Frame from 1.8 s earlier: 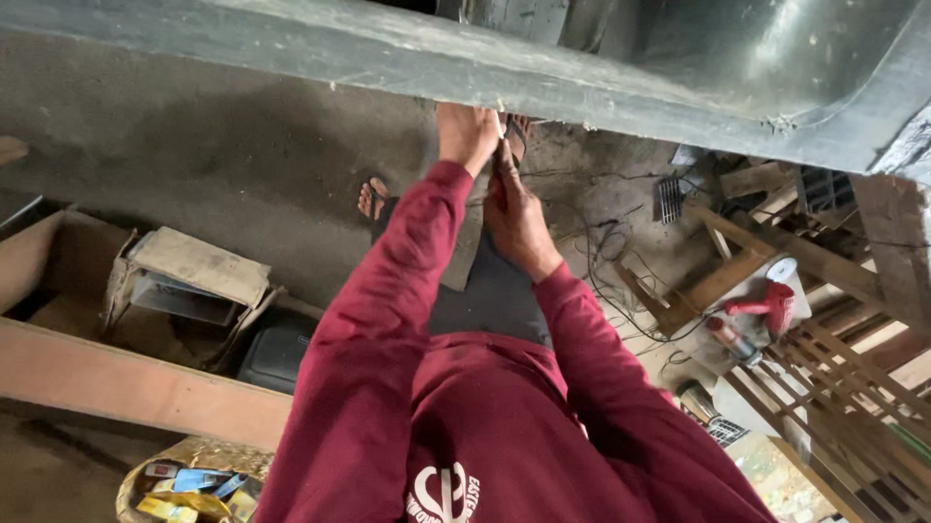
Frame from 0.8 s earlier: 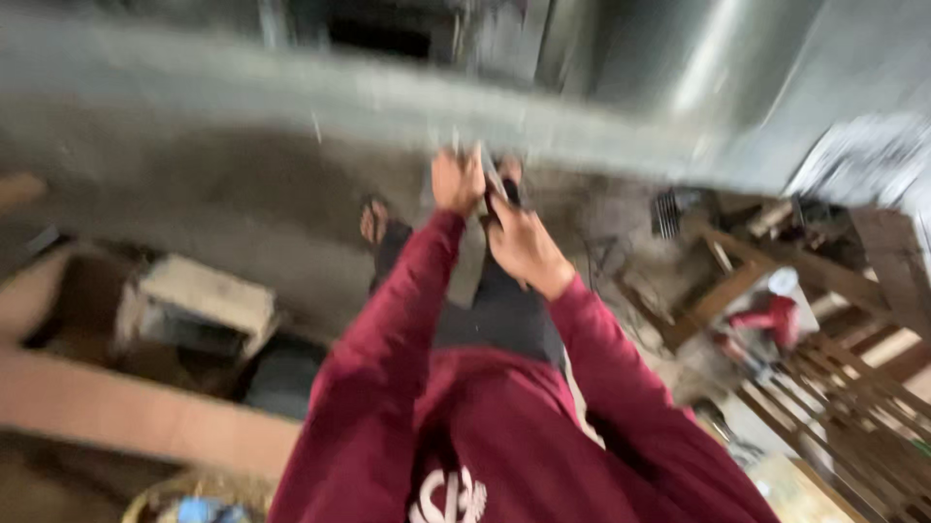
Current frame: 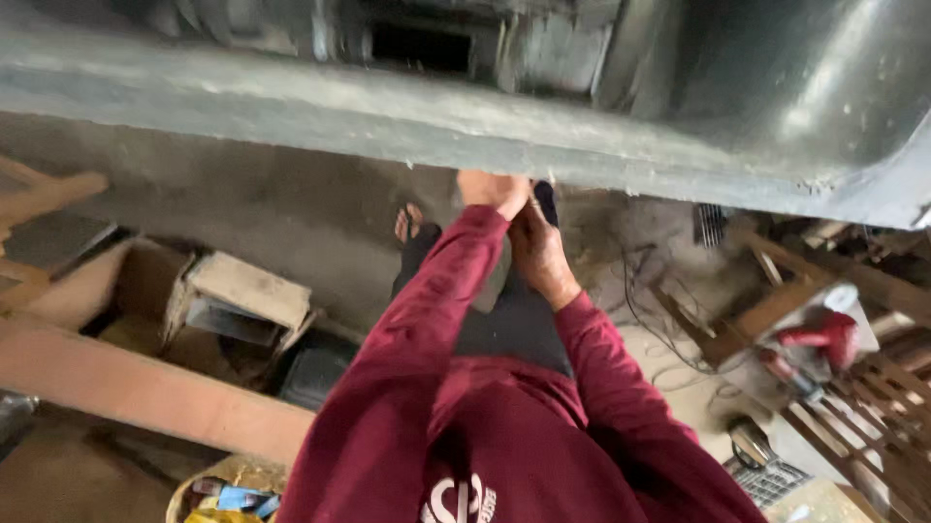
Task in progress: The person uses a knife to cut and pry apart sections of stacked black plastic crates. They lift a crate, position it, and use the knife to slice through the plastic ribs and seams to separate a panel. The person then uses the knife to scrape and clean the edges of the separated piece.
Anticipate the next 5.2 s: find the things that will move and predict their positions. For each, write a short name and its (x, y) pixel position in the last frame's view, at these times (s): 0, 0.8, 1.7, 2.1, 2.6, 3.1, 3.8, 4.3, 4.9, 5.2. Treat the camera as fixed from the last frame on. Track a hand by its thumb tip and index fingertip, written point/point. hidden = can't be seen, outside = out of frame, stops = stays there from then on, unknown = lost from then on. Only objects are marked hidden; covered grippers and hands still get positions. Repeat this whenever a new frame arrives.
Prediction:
knife with red handle: (529, 206) (485, 227) (434, 88) (419, 64) (424, 69) (414, 92) (413, 71) (415, 95) (418, 62) (423, 76)
left hand: (514, 145)/(499, 132) (482, 206)/(481, 216) (440, 109)/(428, 79) (420, 65)/(414, 51) (420, 70)/(412, 57) (412, 96)/(401, 85) (409, 73)/(400, 56) (411, 96)/(406, 85) (413, 58)/(405, 43) (421, 79)/(409, 65)
right hand: (505, 192)/(505, 156) (491, 262)/(484, 216) (448, 112)/(454, 116) (425, 81)/(420, 77) (432, 91)/(428, 85) (419, 105)/(411, 97) (420, 91)/(419, 96) (422, 109)/(416, 103) (421, 78)/(423, 80) (432, 90)/(427, 75)

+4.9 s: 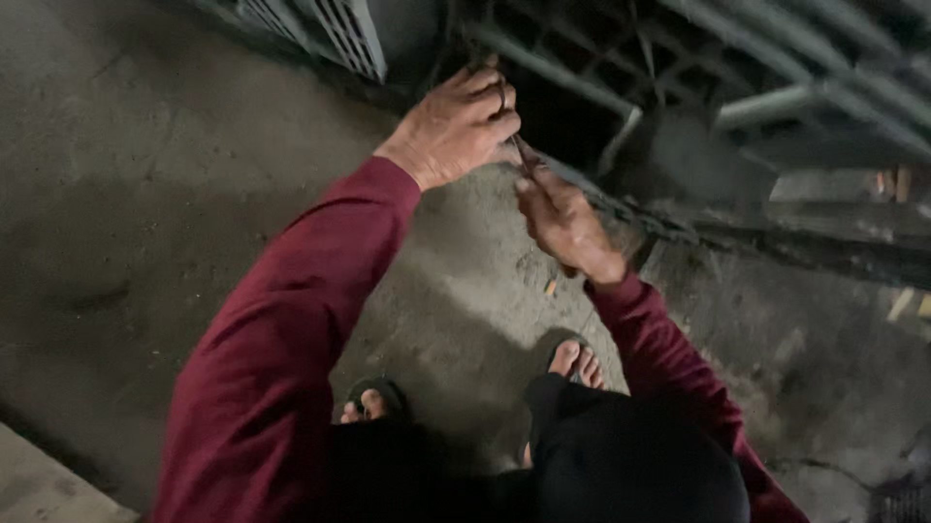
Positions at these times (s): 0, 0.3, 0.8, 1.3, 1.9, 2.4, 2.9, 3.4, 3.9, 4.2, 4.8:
knife with red handle: (524, 153) (524, 184) (538, 171) (514, 222) (515, 261) (675, 325) (641, 331) (641, 321) (586, 270) (569, 208) (535, 210)
left hand: (514, 143)/(509, 107) (516, 190)/(496, 157) (530, 182)/(509, 154) (506, 205)/(503, 174) (513, 246)/(500, 199) (657, 307)/(686, 300) (594, 301)/(640, 320) (622, 305)/(645, 299) (611, 227)/(594, 213) (603, 187)/(592, 188) (555, 206)/(559, 183)
right hand: (521, 184)/(520, 191) (541, 215)/(531, 186) (544, 200)/(536, 182) (514, 250)/(506, 227) (513, 286)/(509, 246) (685, 367)/(649, 329) (645, 379)/(637, 328) (652, 382)/(618, 360) (587, 310)/(569, 315) (631, 310)/(626, 299) (865, 273)/outside

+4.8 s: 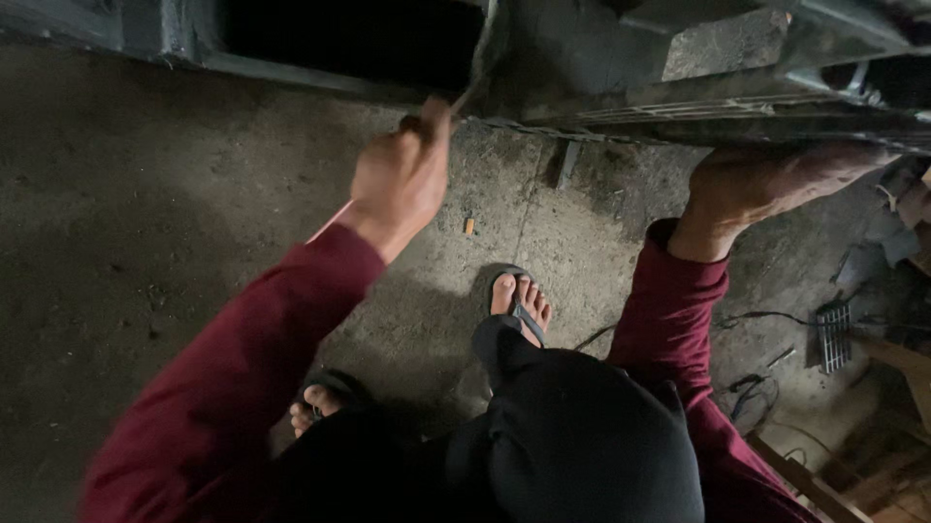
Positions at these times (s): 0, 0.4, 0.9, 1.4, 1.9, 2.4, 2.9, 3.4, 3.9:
knife with red handle: (407, 153) (365, 126) (356, 123) (357, 149) (331, 165) (369, 161) (319, 134) (366, 113) (338, 125)
left hand: (429, 142)/(426, 111) (427, 88)/(429, 48) (434, 107)/(446, 75) (427, 112)/(437, 66) (417, 121)/(421, 81) (458, 122)/(455, 84) (423, 64)/(419, 71) (445, 75)/(436, 72) (425, 92)/(425, 60)
right hand: (777, 129)/(866, 156) (772, 125)/(868, 165) (768, 134)/(861, 157) (662, 211)/(749, 200) (554, 118)/(589, 94) (553, 115)/(571, 101) (556, 116)/(575, 115) (555, 122)/(570, 122) (558, 120)/(571, 126)

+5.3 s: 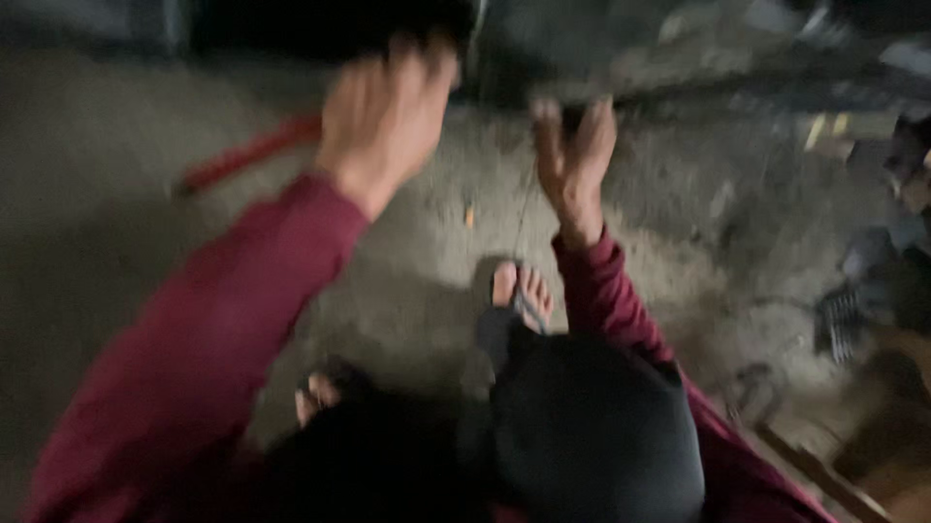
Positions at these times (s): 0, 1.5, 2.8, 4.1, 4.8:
knife with red handle: (349, 116) (395, 118) (434, 190) (373, 95) (340, 150)
left hand: (426, 86)/(435, 52) (437, 91)/(434, 47) (450, 154)/(441, 135) (431, 58)/(439, 22) (416, 124)/(438, 78)
right hand: (548, 105)/(556, 85) (546, 96)/(555, 84) (553, 99)/(565, 103) (545, 100)/(564, 79) (546, 93)/(557, 88)

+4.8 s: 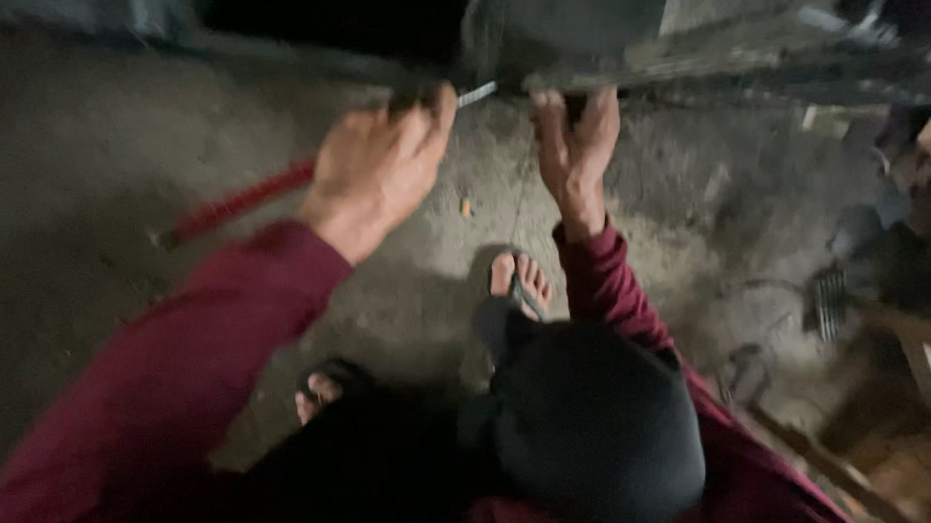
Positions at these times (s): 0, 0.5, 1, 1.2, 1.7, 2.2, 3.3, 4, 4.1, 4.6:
knife with red handle: (342, 160) (361, 152) (360, 134) (377, 142) (371, 141) (398, 168) (368, 109) (357, 144) (371, 85) (375, 181)
left hand: (419, 132)/(440, 86) (448, 119)/(464, 78) (437, 108)/(454, 69) (440, 94)/(451, 58) (441, 87)/(439, 57) (462, 135)/(453, 138) (445, 80)/(452, 52) (440, 98)/(452, 71) (448, 89)/(460, 55) (442, 134)/(457, 90)

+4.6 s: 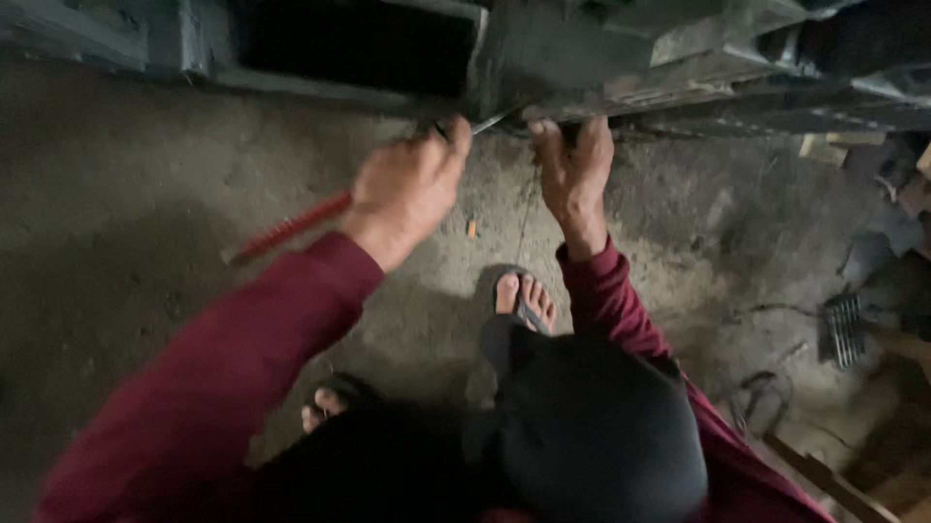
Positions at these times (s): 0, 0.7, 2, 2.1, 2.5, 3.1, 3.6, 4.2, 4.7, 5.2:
knife with red handle: (378, 186) (372, 106) (269, 188) (270, 220) (432, 235) (591, 301) (621, 309) (603, 294) (596, 294) (607, 288)
left hand: (442, 142)/(456, 100) (429, 57)/(432, 19) (384, 167)/(385, 157) (400, 199)/(385, 196) (504, 238)/(496, 234) (642, 264)/(608, 234) (824, 127)/(792, 130) (737, 141)/(730, 87) (765, 136)/(753, 100) (817, 109)/(733, 110)
right hand: (549, 113)/(557, 107) (550, 108)/(562, 101) (553, 103)/(561, 95) (554, 112)/(561, 100) (543, 189)/(565, 149) (549, 276)/(569, 247) (624, 307)/(610, 275) (615, 295)/(581, 240) (614, 286)/(573, 234) (627, 279)/(581, 229)

